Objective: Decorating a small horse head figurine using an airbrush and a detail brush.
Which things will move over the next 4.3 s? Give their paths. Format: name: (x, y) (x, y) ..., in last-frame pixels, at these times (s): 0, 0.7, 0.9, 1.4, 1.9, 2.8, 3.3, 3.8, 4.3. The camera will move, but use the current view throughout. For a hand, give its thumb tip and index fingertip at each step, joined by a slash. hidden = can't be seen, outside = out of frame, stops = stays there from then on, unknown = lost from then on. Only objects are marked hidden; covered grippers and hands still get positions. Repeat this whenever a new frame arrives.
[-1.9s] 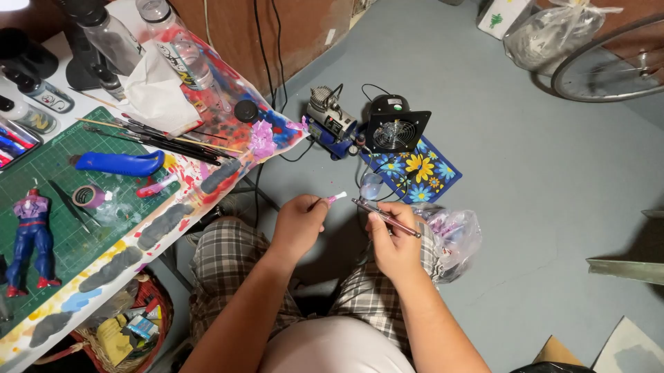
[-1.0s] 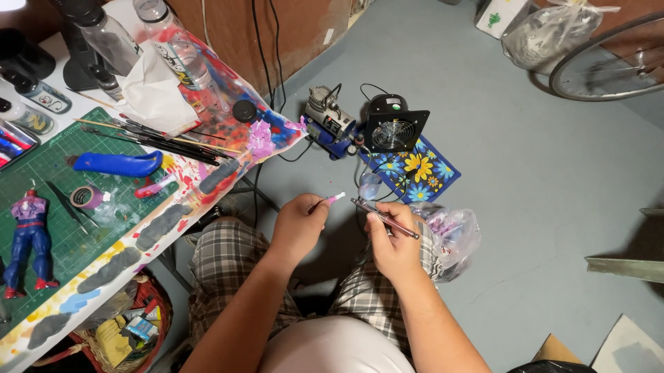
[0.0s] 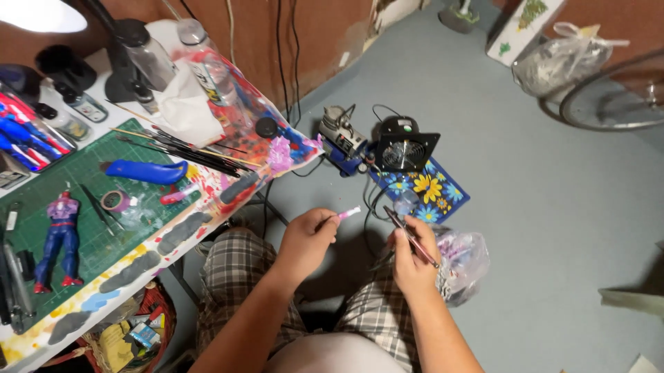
metal airbrush with dark red handle: (410, 236) (387, 250) (388, 251) (386, 252) (388, 252) (384, 249) (386, 250) (382, 248) (383, 239)
small pink and white figurine part: (347, 214) (367, 233) (370, 234) (372, 236) (372, 237) (337, 209) (336, 209) (230, 211) (178, 205)
left hand: (334, 221)/(338, 223) (346, 246)/(355, 248) (348, 249)/(354, 246) (349, 251)/(357, 244) (350, 252)/(356, 244) (322, 219)/(336, 224) (319, 223)/(330, 221) (204, 240)/(211, 228) (149, 229)/(151, 215)
right hand: (401, 231)/(405, 219) (376, 243)/(373, 235) (376, 243)/(375, 234) (375, 244)/(376, 237) (374, 245)/(377, 238) (373, 247)/(373, 238) (375, 249)/(376, 240) (372, 245)/(372, 239) (376, 237)/(376, 231)

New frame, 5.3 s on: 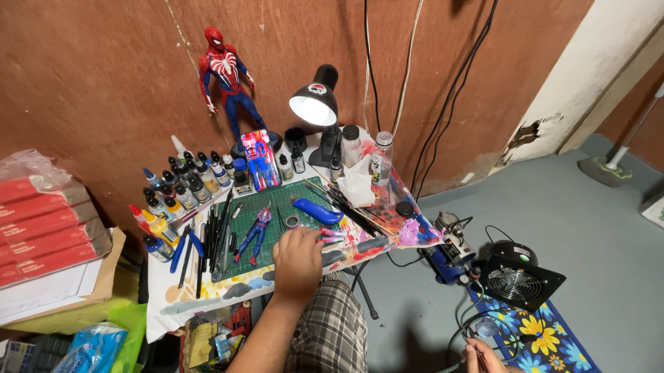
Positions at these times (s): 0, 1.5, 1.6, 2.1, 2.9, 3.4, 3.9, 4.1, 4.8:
metal airbrush with dark red handle: (478, 354) (546, 353) (579, 347) (623, 361) (561, 346) (539, 351) (452, 310) (465, 319) (502, 336)
small headless blue and red figure: (256, 231) (323, 269) (374, 309) (467, 323) (466, 323) (441, 303) (411, 278) (338, 240) (297, 237)
roll of purple masking tape: (293, 222) (293, 222) (293, 222) (293, 222) (293, 222) (293, 222) (293, 222) (293, 222) (306, 223)
left hand: (321, 245)/(319, 233) (318, 280)/(321, 260) (370, 315)/(376, 294) (465, 327)/(471, 322) (466, 324)/(471, 318) (438, 311)/(441, 298) (408, 293)/(410, 279) (340, 255)/(339, 244) (306, 231)/(303, 224)
right hand: (468, 346)/(471, 339) (533, 343)/(532, 333) (566, 335)/(564, 322) (598, 345)/(617, 332) (543, 338)/(553, 325) (519, 339)/(517, 329) (425, 320)/(434, 298) (441, 319)/(446, 304) (489, 329)/(483, 320)

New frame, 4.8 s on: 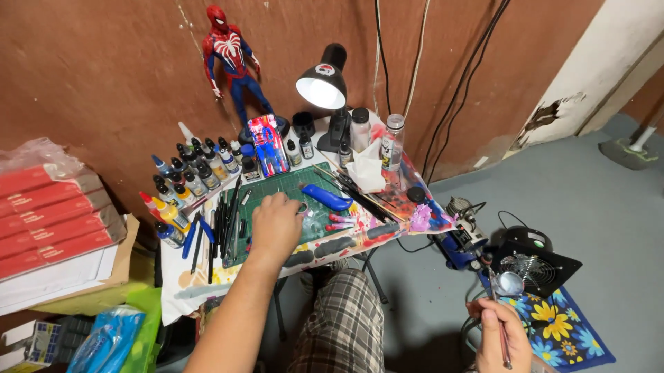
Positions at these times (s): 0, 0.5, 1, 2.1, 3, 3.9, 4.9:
metal airbrush with dark red handle: (499, 321) (496, 323) (486, 317) (474, 331) (480, 340) (510, 339) (509, 325)
small headless blue and red figure: (290, 222) (267, 220) (267, 220) (267, 220) (267, 220) (270, 217) (421, 308)
roll of purple masking tape: (302, 208) (418, 287) (456, 304) hidden hidden (316, 206) (316, 206)
left hand: (300, 216)/(297, 208) (405, 292)/(411, 292) (450, 315)/(460, 308) (447, 319)/(436, 318) (316, 211)/(308, 203) (265, 223)/(261, 225) (408, 318)/(419, 308)
right hand: (486, 314)/(481, 305) (470, 318)/(472, 295) (463, 312)/(461, 311) (448, 323)/(448, 312) (454, 328)/(458, 321) (483, 336)/(491, 318) (500, 336)/(525, 307)

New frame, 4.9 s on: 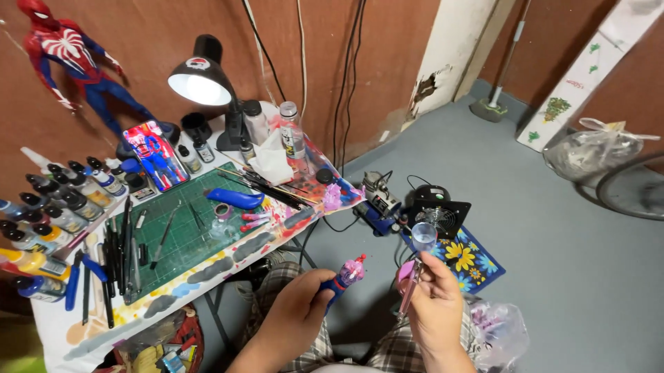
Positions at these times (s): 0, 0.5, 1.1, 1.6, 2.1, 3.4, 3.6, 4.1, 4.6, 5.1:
metal airbrush with dark red handle: (414, 275) (410, 279) (394, 271) (386, 275) (384, 269) (426, 269) (429, 265) (441, 251) (429, 259) (429, 260)
small headless blue and red figure: (339, 283) (356, 278) (379, 266) (381, 262) (366, 248) (383, 267) (380, 266) (390, 295) (390, 300) (391, 303)
strip of purple masking tape: (406, 270) (403, 268) (392, 271) (384, 272) (375, 262) (379, 272) (381, 266) (386, 285) stops
left hand: (327, 296)/(336, 284) (348, 290)/(357, 280) (364, 288)/(380, 279) (381, 287)/(384, 280) (372, 276)/(372, 267) (377, 288)/(384, 276) (375, 285)/(382, 269) (380, 310)/(386, 287) (380, 315)/(388, 294) (382, 297)/(386, 297)
right hand: (408, 286)/(423, 256) (408, 288)/(423, 255) (396, 289)/(418, 255) (389, 290)/(408, 261) (387, 279)/(403, 257) (391, 282)/(392, 273) (401, 278)/(404, 265) (427, 271)/(425, 255) (422, 281)/(414, 277) (421, 282)/(413, 279)

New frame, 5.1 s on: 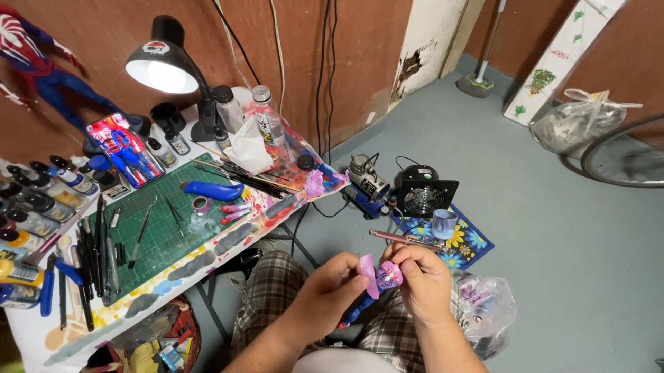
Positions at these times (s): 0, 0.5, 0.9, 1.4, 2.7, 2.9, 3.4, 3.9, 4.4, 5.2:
small headless blue and red figure: (373, 288) (374, 283) (374, 282) (374, 281) (371, 278) (372, 278) (372, 278) (372, 278) (373, 276) (369, 267)
left hand: (364, 282)/(368, 283) (363, 284)/(360, 288) (364, 282)/(363, 287) (366, 284)/(361, 284) (368, 284)/(357, 286) (365, 286)/(354, 284) (368, 284)/(357, 286) (368, 284)/(357, 286) (357, 288)/(359, 281) (348, 298)/(356, 270)

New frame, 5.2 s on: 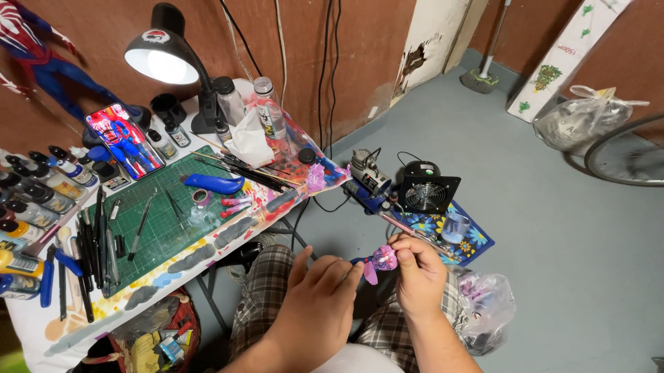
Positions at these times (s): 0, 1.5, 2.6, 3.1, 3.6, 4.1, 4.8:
metal airbrush with dark red handle: (419, 237) (440, 238) (433, 248) stops
strip of purple masking tape: (370, 271) (373, 259) (367, 254) (368, 258) (367, 260) (368, 256) (367, 263)
left hand: (351, 295)/(359, 266) (371, 272)/(375, 258) (373, 270)/(376, 246) (376, 271)/(377, 251) stops
right hand: (399, 252)/(396, 247) (415, 254)/(422, 237) (385, 265)/(409, 236) (388, 265)/(413, 235) stops

